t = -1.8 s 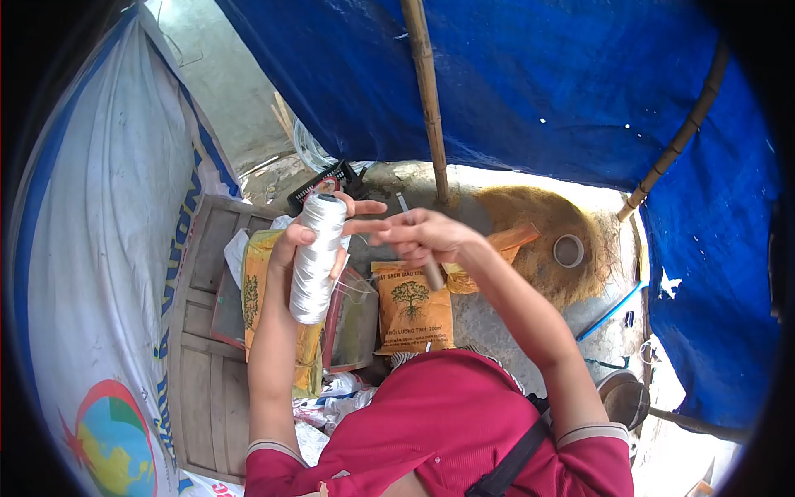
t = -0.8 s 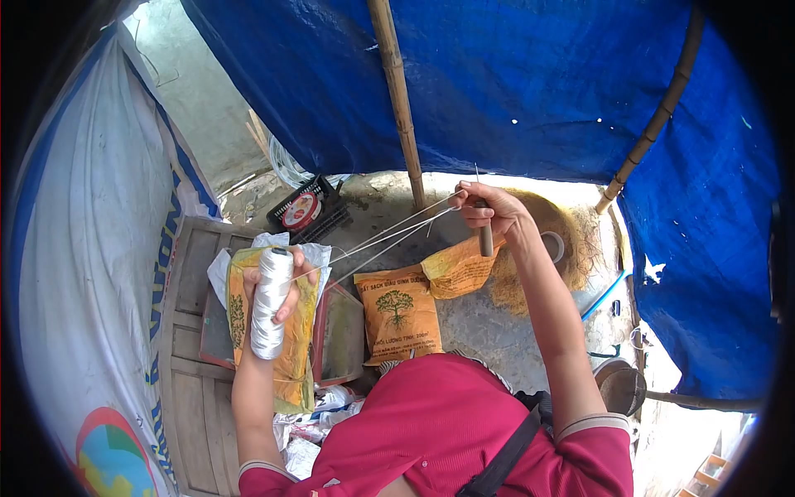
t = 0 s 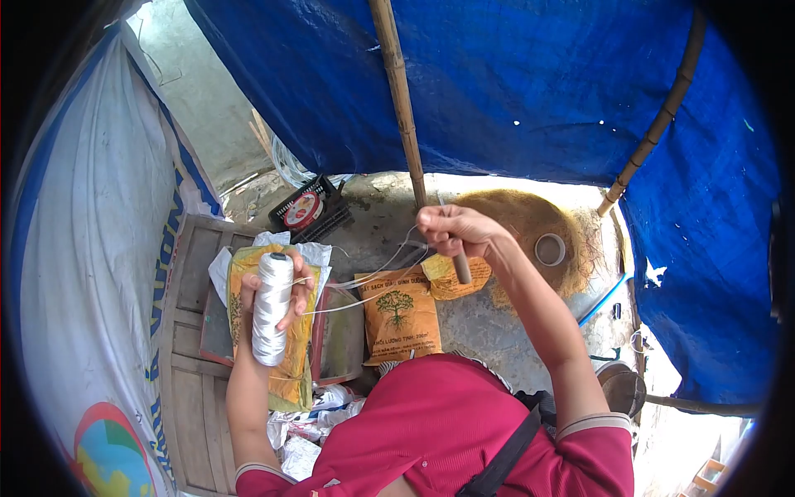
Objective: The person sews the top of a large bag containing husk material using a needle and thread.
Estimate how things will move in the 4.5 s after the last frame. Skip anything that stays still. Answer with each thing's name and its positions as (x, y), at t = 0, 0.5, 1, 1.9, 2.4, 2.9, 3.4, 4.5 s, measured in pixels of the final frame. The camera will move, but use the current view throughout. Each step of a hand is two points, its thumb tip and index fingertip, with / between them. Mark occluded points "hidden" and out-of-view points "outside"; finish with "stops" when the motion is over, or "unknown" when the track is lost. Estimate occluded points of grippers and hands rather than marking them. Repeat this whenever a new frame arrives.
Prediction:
spool of white thread: (272, 308) (281, 314) (331, 317) (370, 311) (359, 311) (365, 308) (359, 281) (352, 286)
sewing needle with wooden handle: (457, 253) (497, 230) (468, 228) (418, 262) (435, 260) (432, 280) (433, 280) (425, 285)
left hand: (253, 274)/(296, 267) (272, 302)/(302, 276) (350, 306)/(361, 294) (386, 269)/(387, 267) (370, 267)/(368, 264) (378, 269)/(375, 268) (379, 270)/(373, 266) (371, 274)/(366, 270)
right hand: (425, 215)/(429, 223) (466, 197)/(474, 208) (430, 190)/(425, 203) (386, 211)/(380, 217) (400, 240)/(402, 234) (391, 260)/(390, 263) (393, 264)/(392, 267) (384, 265)/(383, 269)

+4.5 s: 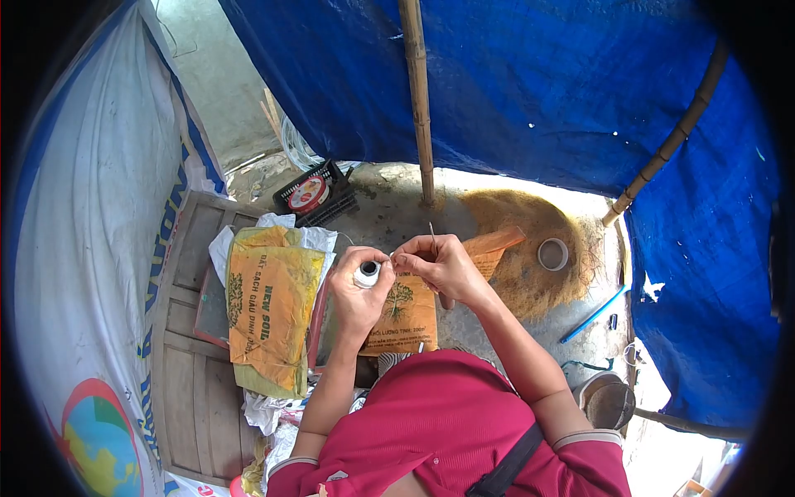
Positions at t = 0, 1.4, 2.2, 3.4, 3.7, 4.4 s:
spool of white thread: (366, 276) (368, 303) (367, 286) (370, 292) (369, 291) (371, 298)
sewing needle with wooden handle: (442, 281) (445, 285) (445, 281) (424, 266) (442, 288) (436, 285)

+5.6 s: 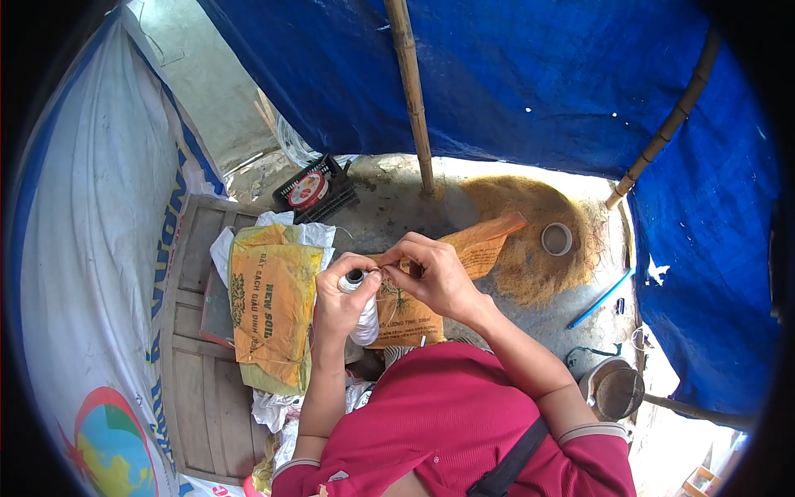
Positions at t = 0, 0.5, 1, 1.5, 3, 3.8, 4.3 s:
spool of white thread: (360, 306) (360, 304) (356, 293) (361, 293) (362, 287) (361, 298) (364, 295)
sewing needle with wooden handle: (416, 268) (418, 265) (423, 263) (421, 264) (433, 270) (414, 267) (417, 266)

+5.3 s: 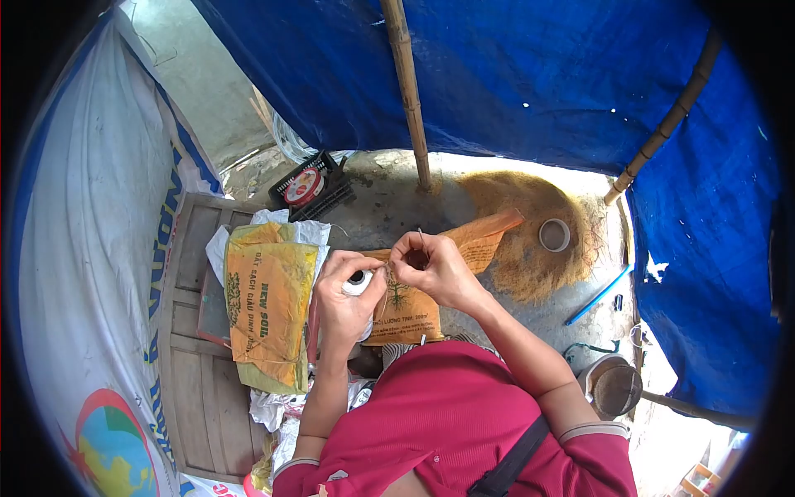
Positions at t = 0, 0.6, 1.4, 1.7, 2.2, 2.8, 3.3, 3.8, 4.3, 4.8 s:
spool of white thread: (359, 292) (354, 313) (340, 313) (342, 295) (354, 318) (352, 322) (379, 318) (345, 308) (309, 269) (270, 273)
sewing needle with wooden handle: (420, 261) (423, 267) (522, 238) (531, 249) (470, 282) (428, 300) (444, 271) (509, 235) (602, 208) (609, 205)
left hand: (382, 272)/(377, 266) (358, 273)/(356, 271) (298, 250)/(324, 246) (307, 254)/(338, 254) (338, 283)/(369, 238) (347, 279)/(387, 238) (373, 264)/(404, 282) (320, 276)/(343, 273) (279, 270)/(298, 258) (238, 289)/(265, 269)
right hand: (398, 267)/(399, 265) (393, 269)/(389, 247) (513, 175)/(514, 190) (516, 198)/(510, 208) (409, 264)/(409, 238) (393, 263)/(379, 283) (402, 244)/(401, 254) (477, 187)/(472, 202) (606, 151)/(606, 145) (616, 176)/(610, 161)

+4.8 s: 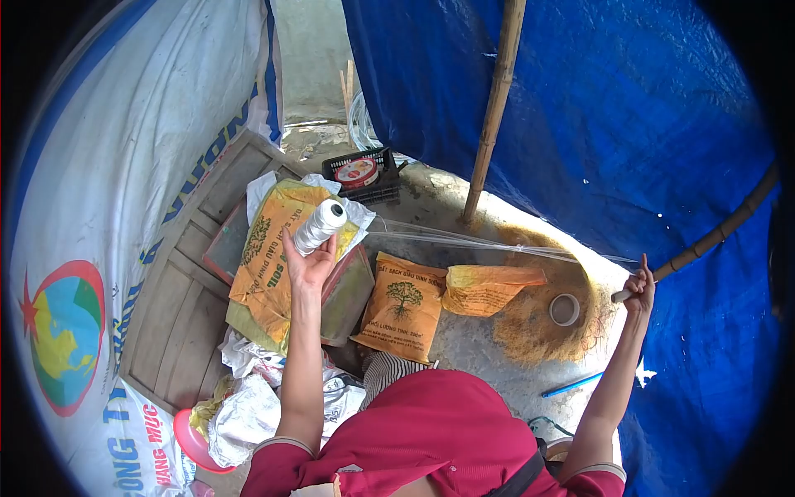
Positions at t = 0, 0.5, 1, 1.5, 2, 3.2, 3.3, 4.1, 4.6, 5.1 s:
spool of white thread: (318, 227) (314, 239) (339, 216) (321, 202) (334, 188) (279, 150) (269, 142) (343, 123) (277, 181) (256, 180)
sewing needle with wooden handle: (630, 291) (624, 301) (579, 291) (498, 247) (481, 255) (634, 307) (634, 314) (458, 259) (509, 240) (575, 257)
left hand: (282, 227)/(314, 222) (288, 216)/(313, 213) (312, 182)/(340, 191) (297, 157)/(327, 171) (311, 138)/(342, 157) (276, 139)/(305, 138) (270, 131)/(300, 131) (352, 95)/(395, 118) (260, 167)/(309, 160) (227, 145)/(301, 141)
right hand: (645, 268)/(644, 253) (647, 277)/(643, 270) (569, 253)/(576, 251) (462, 219)/(451, 219) (443, 217)/(438, 234) (668, 277)/(659, 283) (669, 283)/(657, 296) (422, 218)/(400, 211) (503, 192)/(533, 225) (618, 201)/(623, 222)

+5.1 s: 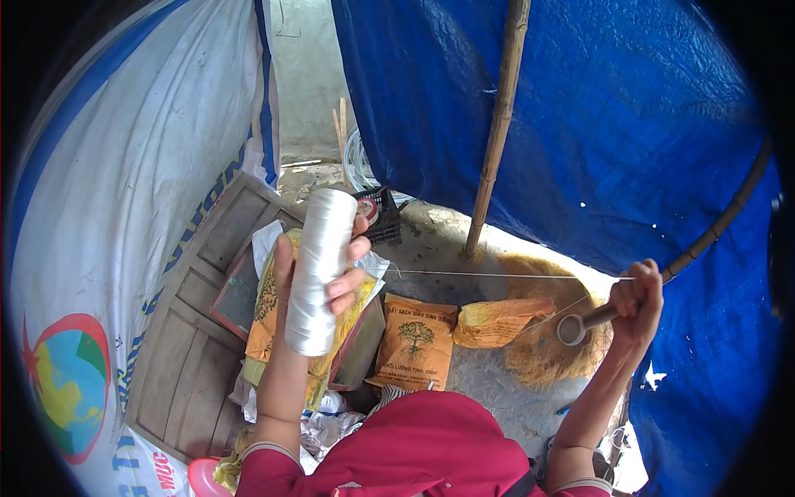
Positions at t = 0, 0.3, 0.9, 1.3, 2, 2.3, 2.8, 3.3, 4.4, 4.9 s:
spool of white thread: (319, 272) (305, 284) (295, 289) (389, 261) (365, 399) (384, 385) (415, 359) (310, 238) (291, 301) (288, 313)
sewing needle with wooden handle: (610, 312) (640, 316) (654, 328) (538, 321) (570, 406) (581, 396) (564, 365) (534, 328) (423, 294) (416, 289)
left hand: (280, 231)/(363, 225) (270, 258)/(343, 235) (314, 311)/(312, 251) (414, 267)/(414, 248) outside outside/(266, 470) (337, 449)/(340, 446) (300, 216)/(321, 209) (306, 318)/(282, 299) (312, 311)/(285, 299)
right hand: (644, 262)/(648, 279) (677, 275)/(678, 289) (690, 292)/(690, 309) (533, 284)/(527, 259) (630, 447)/(630, 435) (627, 445)/(632, 431) (604, 361)/(610, 378) (560, 282)/(563, 313) (402, 252)/(399, 274) (389, 252)/(388, 271)

